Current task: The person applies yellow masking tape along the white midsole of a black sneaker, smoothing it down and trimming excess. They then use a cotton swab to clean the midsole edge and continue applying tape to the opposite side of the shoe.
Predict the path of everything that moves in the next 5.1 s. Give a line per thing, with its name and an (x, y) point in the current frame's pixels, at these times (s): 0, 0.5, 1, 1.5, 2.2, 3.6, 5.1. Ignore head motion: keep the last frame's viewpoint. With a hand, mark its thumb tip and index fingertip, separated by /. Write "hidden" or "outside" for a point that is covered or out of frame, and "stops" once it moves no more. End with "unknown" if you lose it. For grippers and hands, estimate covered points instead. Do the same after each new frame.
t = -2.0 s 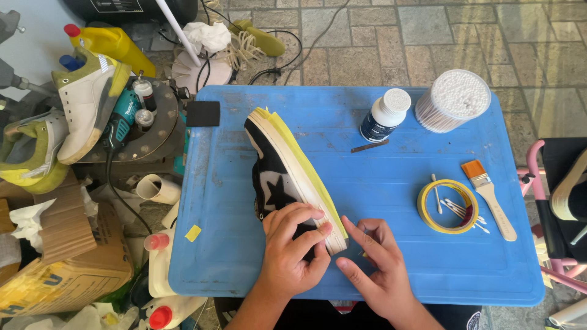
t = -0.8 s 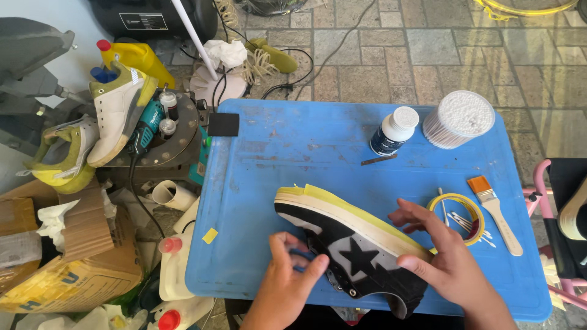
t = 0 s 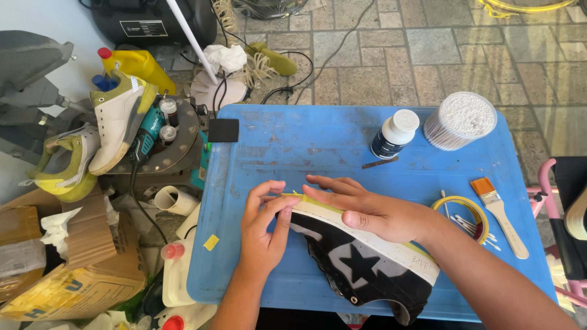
left hand: (289, 207)/(295, 198) (284, 218)/(312, 195) (353, 219)/(360, 203) (348, 224)/(361, 208) (346, 225)/(364, 210) (378, 238)/(388, 230) (293, 204)/(295, 168)
right hand: (347, 216)/(308, 189) (370, 227)/(332, 198) (405, 240)/(370, 220) (428, 245)/(411, 229) (403, 236)/(397, 234) (427, 257)/(425, 255) (323, 207)/(334, 206)

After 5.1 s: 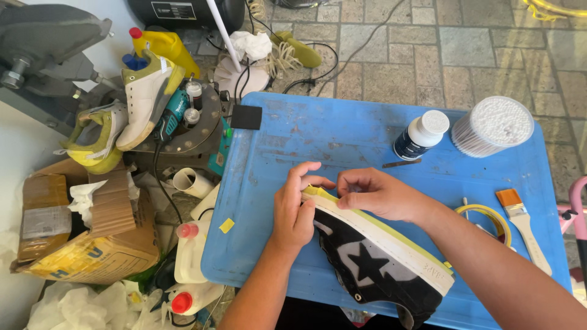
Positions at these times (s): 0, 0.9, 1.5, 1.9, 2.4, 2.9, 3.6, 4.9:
black star sneaker with yellow-taped sole: (374, 252) (378, 255) (375, 254) (373, 252) (376, 252) (371, 253) (375, 258) (367, 268)
left hand: (310, 199)/(315, 163) (315, 199)/(312, 160) (315, 196)/(307, 162) (311, 196)/(305, 160) (310, 186)/(320, 174) (301, 173)/(300, 165) (312, 192)/(315, 187) (387, 272)/(381, 216)
right hand: (339, 204)/(349, 205) (335, 202)/(349, 202) (432, 263)/(451, 264) (459, 271)/(452, 255) (456, 268)/(442, 252) (453, 267)/(439, 250) (451, 275)/(442, 258) (425, 290)/(425, 290)

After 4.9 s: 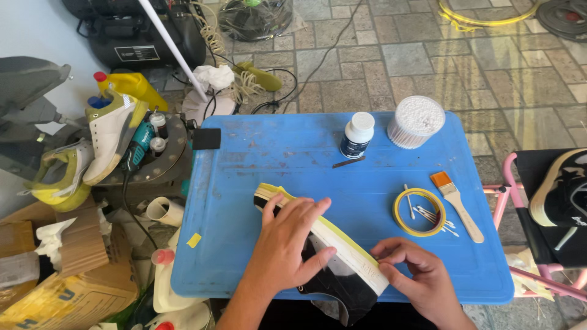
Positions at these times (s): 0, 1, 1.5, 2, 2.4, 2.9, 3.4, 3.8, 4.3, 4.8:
black star sneaker with yellow-taped sole: (326, 252) (281, 235) (281, 227) (285, 224) stops
left hand: (336, 249)/(325, 200) (289, 257)/(322, 215) (328, 260)/(329, 215) (325, 257)/(330, 214) (324, 248)/(331, 214) (324, 248)/(330, 211) (324, 250)/(330, 211) (324, 250)/(330, 212) (324, 251)/(331, 212) (317, 257)/(322, 217)
right hand: (383, 267)/(383, 267) (357, 255)/(362, 229) (345, 251)/(347, 240) (351, 243)/(350, 236) (345, 246)/(343, 239) (346, 244)/(346, 239) (368, 246)/(369, 233) (350, 245)/(350, 236) (338, 249)/(338, 240) (354, 252)/(352, 238)

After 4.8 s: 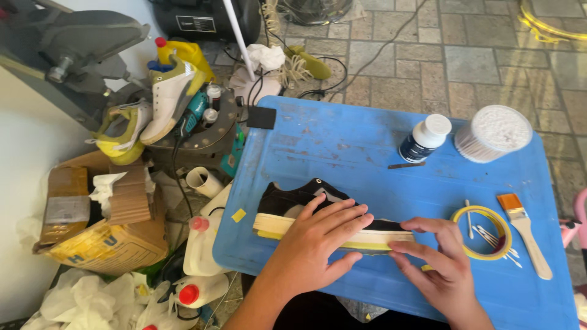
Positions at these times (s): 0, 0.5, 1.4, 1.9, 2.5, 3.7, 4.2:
left hand: (358, 257)/(370, 217) (311, 251)/(287, 238) (296, 239)/(294, 234) (318, 243)/(315, 234) (316, 241)/(314, 235) (303, 241)/(241, 199) (266, 228)/(247, 200)
right hand: (393, 257)/(396, 242) (408, 252)/(414, 231) (358, 248)/(359, 235) (332, 246)/(335, 236) (356, 254)/(348, 240) (348, 265)/(331, 245) (402, 262)/(421, 225)

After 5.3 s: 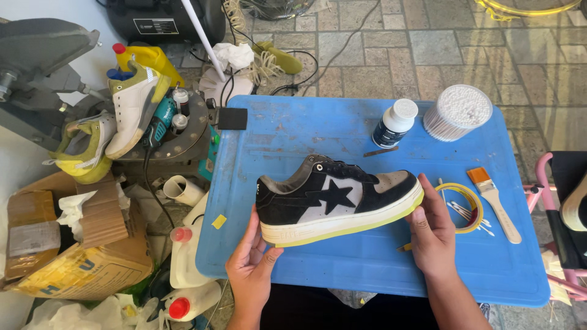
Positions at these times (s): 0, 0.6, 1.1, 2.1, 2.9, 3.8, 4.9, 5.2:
black star sneaker with yellow-taped sole: (338, 201) (341, 198) (346, 197) (325, 194) (337, 199) (332, 191) stops
wooden-handled paintbrush: (493, 202) (493, 202) (493, 202) (493, 202) (512, 208) (378, 216) (354, 239) (352, 241)
left hand: (281, 246)/(254, 212) (279, 241)/(256, 207) (281, 240)/(260, 206) (313, 209)/(277, 169) (340, 207)/(310, 177) (338, 200)/(305, 171) stops
right hand: (416, 208)/(420, 179) (417, 212)/(426, 179) (423, 212)/(432, 178) (413, 214)/(415, 198) (523, 224)/(543, 211) (366, 215)/(370, 208) (342, 239)/(348, 225) (342, 241)/(347, 228)

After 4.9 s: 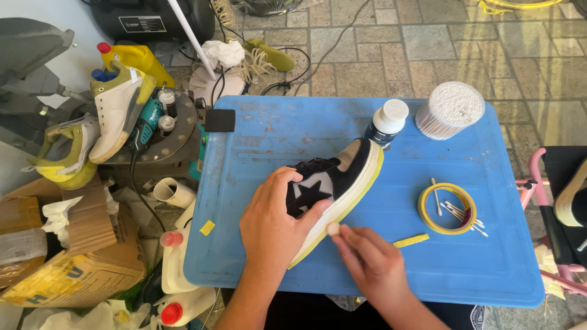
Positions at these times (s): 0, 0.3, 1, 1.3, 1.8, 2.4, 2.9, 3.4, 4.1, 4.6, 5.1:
wooden-handled paintbrush: (349, 243) (347, 244) (348, 248) (345, 250) (343, 247) (325, 266) (336, 258) (334, 258) (407, 213) (416, 214) (413, 210)
left hand: (329, 201)/(294, 174) (329, 201)/(294, 174) (330, 201)/(296, 177) (330, 201)/(295, 178) (327, 201)/(294, 178) (326, 203)/(295, 178) (326, 202)/(294, 178) (326, 200)/(292, 175) (328, 221)/(313, 171) (333, 221)/(322, 181) (333, 220)/(320, 182)
right hand: (337, 243)/(343, 228) (337, 244)/(342, 231) (342, 241)/(338, 241) (338, 243)/(333, 240) (335, 244)/(327, 243) (322, 260)/(314, 254) (330, 251)/(322, 247) (330, 252)/(324, 252) (395, 217)/(397, 206) (402, 215)/(405, 206) (397, 211)/(398, 204)

